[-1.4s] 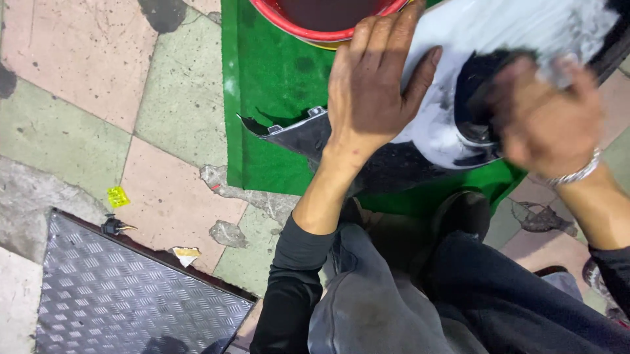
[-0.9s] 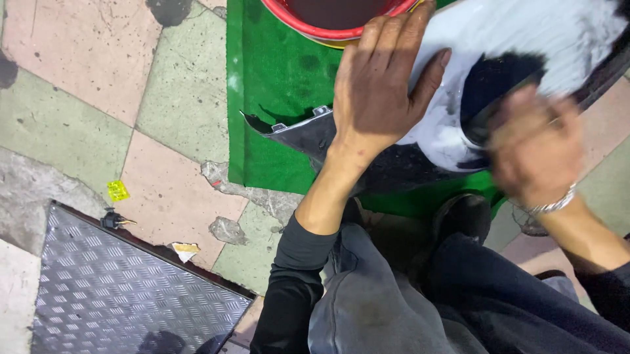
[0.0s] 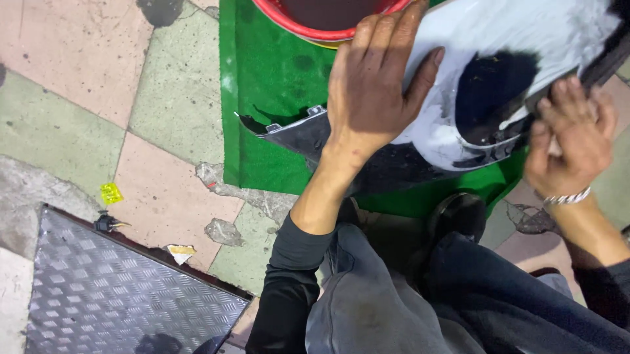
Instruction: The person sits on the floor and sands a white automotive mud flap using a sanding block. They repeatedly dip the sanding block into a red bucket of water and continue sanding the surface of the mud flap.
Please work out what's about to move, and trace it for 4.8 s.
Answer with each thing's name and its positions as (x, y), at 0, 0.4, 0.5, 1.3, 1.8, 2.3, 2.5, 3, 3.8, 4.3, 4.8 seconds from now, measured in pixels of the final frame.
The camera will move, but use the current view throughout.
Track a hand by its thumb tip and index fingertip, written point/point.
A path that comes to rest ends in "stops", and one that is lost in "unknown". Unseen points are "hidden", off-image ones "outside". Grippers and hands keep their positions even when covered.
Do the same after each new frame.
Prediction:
dark sanding block: (551, 91) (509, 115) (484, 136) (553, 67) (476, 112) (494, 94) (553, 46) (479, 102) (525, 42) (456, 93) (469, 85)
left hand: (441, 49)/outside (444, 48)/outside (445, 49)/outside (448, 49)/outside (446, 50)/outside (446, 51)/(425, 1) (447, 49)/outside (447, 47)/outside (446, 51)/(421, 0) (445, 52)/(422, 2) (443, 14)/(408, 26)
right hand: (534, 124)/(526, 128) (508, 131)/(502, 126) (502, 133)/(491, 139) (538, 101)/(532, 92) (479, 124)/(481, 115) (472, 127)/(469, 107) (520, 94)/(524, 77) (480, 124)/(478, 102) (505, 90)/(500, 76) (462, 119)/(458, 121) (461, 121)/(454, 95)

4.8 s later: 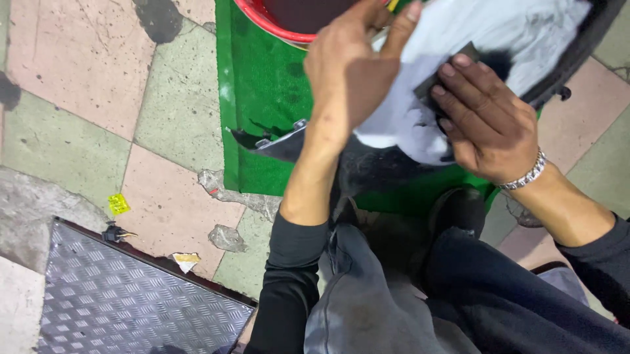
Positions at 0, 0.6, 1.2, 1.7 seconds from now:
dark sanding block: (448, 79) (444, 92) (499, 20) (411, 88)
white and black mud flap: (458, 74) (471, 55) (480, 47) (473, 31)
left hand: (411, 13)/(384, 27) (376, 25)/(353, 67) (407, 144)/(368, 53) (403, 149)/(353, 59)
right hand: (443, 114)/(435, 90) (446, 122)/(432, 96) (464, 83)/(465, 43) (425, 120)/(410, 91)

